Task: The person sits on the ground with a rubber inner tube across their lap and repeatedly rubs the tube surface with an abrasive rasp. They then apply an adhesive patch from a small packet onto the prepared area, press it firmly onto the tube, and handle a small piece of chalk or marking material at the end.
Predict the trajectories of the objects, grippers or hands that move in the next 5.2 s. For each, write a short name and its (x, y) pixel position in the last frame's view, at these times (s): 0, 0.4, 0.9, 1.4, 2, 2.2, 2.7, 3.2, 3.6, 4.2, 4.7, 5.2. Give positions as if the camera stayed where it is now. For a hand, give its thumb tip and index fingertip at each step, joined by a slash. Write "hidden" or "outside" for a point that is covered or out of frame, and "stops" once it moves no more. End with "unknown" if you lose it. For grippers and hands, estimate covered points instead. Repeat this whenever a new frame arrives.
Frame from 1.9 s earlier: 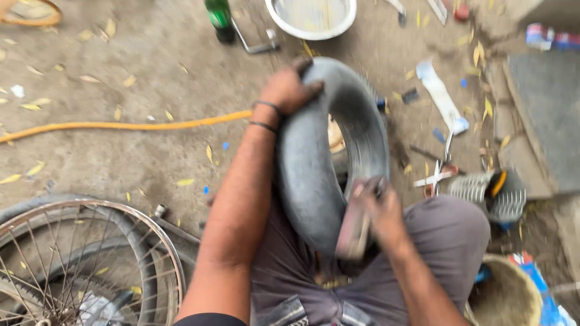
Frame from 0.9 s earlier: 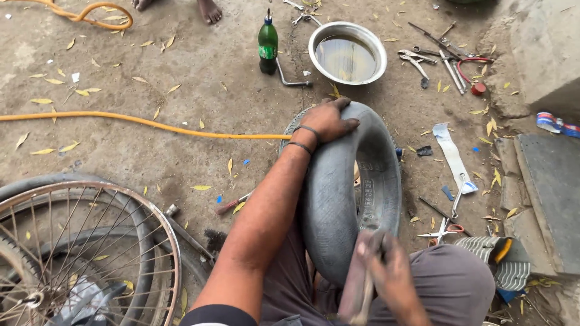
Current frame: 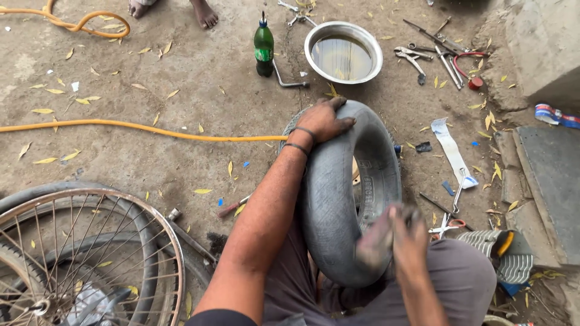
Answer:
grey rubber inner tube: (340, 192) (339, 192) (342, 192) (342, 193) (350, 192) (349, 190) (341, 194) (342, 195) (342, 194) (344, 194) (347, 195) (355, 198)
reddish abrasive rasp block: (380, 235) (373, 260) (371, 235) (382, 255) (387, 225) (377, 253) (378, 231) (366, 256) (367, 235) (381, 232) (375, 232) (383, 242)
left hand: (352, 123)/(343, 99) (351, 122)/(343, 99) (353, 122)/(344, 99) (355, 123)/(346, 99) (359, 121)/(350, 98) (358, 119)/(349, 98) (353, 123)/(344, 98) (352, 123)/(343, 100) (353, 123)/(344, 100) (358, 123)/(341, 98) (355, 126)/(331, 107) (270, 183)/(255, 194)
right hand: (383, 220)/(387, 221) (377, 223)/(379, 221) (379, 215)/(384, 220) (386, 219)/(388, 221) (395, 209)/(395, 211) (386, 213)/(389, 216) (384, 217)/(386, 218) (375, 218)/(381, 219) (378, 213)/(382, 215) (390, 208)/(391, 206) (373, 213)/(370, 201) (382, 225)/(373, 197)

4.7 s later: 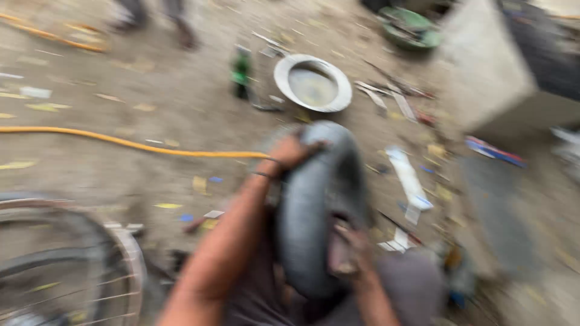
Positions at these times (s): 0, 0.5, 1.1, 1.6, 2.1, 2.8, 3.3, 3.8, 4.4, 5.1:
grey rubber inner tube: (315, 210) (323, 212) (320, 223) (288, 243) (306, 245) (391, 231) (329, 239) (328, 240) (351, 240) (337, 232)
reddish abrasive rasp block: (341, 247) (348, 254) (352, 264) (341, 295) (367, 323) outside (378, 324) (380, 325) outside (358, 316)
left hand: (323, 145)/(302, 128) (243, 193)/(227, 204) (247, 235)/(221, 243) (237, 265)/(238, 257) (195, 205)/(192, 211) (257, 239)/(257, 220) (224, 295)/(229, 280) (203, 306)/(220, 303) (274, 251)/(262, 201) (353, 269)/(330, 194)
right hand: (339, 229)/(337, 217) (347, 238)/(340, 212) (351, 241)/(342, 214) (340, 281)/(319, 245) (363, 300)/(344, 262) (414, 319)/(399, 287) (378, 294)/(362, 260) (376, 296)/(360, 259) (383, 315)/(373, 278) (357, 293)/(351, 262)

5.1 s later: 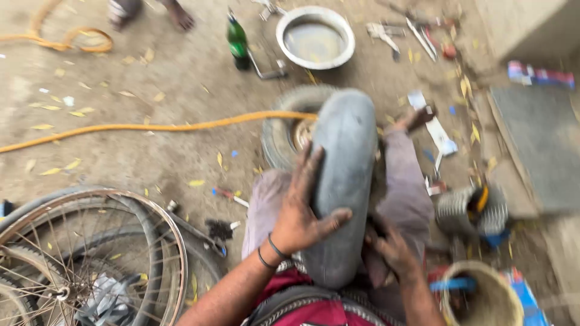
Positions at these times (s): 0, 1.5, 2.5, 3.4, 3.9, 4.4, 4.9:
grey rubber inner tube: (341, 186) (326, 172) (329, 177) (312, 175) (310, 169) (308, 162) (306, 156)
reddish abrasive rasp block: (375, 260) (355, 218) (375, 228) (375, 236) (359, 185) (350, 214) (322, 226)
left hand: (347, 215)/(317, 149) (325, 160)/(292, 121) (344, 145)/(314, 103) (323, 126)/(305, 115) unknown
right hand: (372, 240)/(366, 213) (350, 198)/(346, 185) (371, 226)/(369, 214) (374, 223)/(380, 214) (355, 179)/(360, 172) (346, 190)/(352, 184) (331, 206)/(336, 196)

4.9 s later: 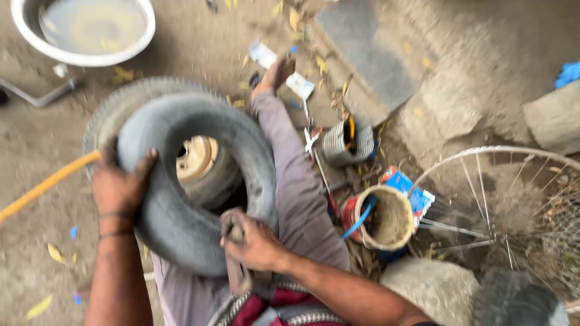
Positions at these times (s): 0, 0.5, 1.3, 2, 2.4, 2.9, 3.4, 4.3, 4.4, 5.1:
grey rubber inner tube: (172, 192) (202, 195) stops
reddish abrasive rasp block: (236, 254) (250, 199) (245, 185) (245, 210) (245, 195) (244, 185) (251, 204) (244, 210) (244, 185) (246, 191)
left hand: (157, 154)/(114, 136) (171, 144)/(128, 129) (173, 142)/(129, 129) (172, 140)/(127, 127) (170, 139)/(127, 128) (170, 140)/(128, 129) (173, 137)/(128, 125) stops
right hand: (233, 228)/(233, 211) (245, 188)/(244, 183) (245, 179)/(246, 174) (242, 190)/(242, 183) (244, 181)/(247, 173) (242, 177)/(243, 173) (241, 180)/(243, 174) (239, 188)/(241, 184) (243, 178)/(244, 175) (242, 178)/(243, 174)

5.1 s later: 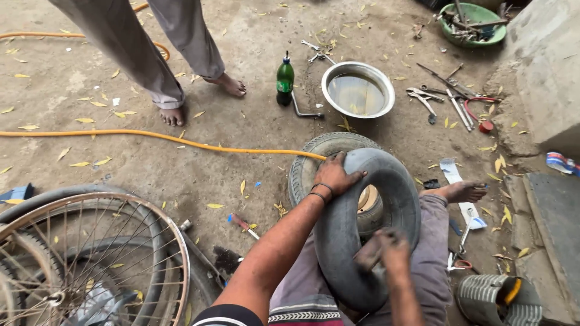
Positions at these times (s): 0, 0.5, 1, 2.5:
reddish abrasive rasp block: (372, 251) (378, 253) (357, 268) (354, 274)

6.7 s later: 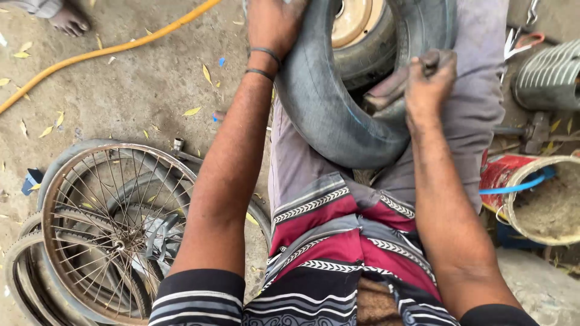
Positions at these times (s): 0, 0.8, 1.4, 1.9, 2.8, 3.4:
grey rubber inner tube: (323, 83) (332, 77) (334, 67) (333, 77) (336, 75) (337, 81)
reddish abrasive rasp block: (394, 86) (393, 85) (381, 97) (384, 92) (367, 124) (391, 79)
left hand: outside/(283, 2) outside outside outside outside outside
right hand: (408, 75)/(416, 71) (402, 61)/(405, 63) (400, 61)/(402, 58) (374, 76)/(380, 70) (378, 79)/(386, 72) (400, 63)/(401, 64)

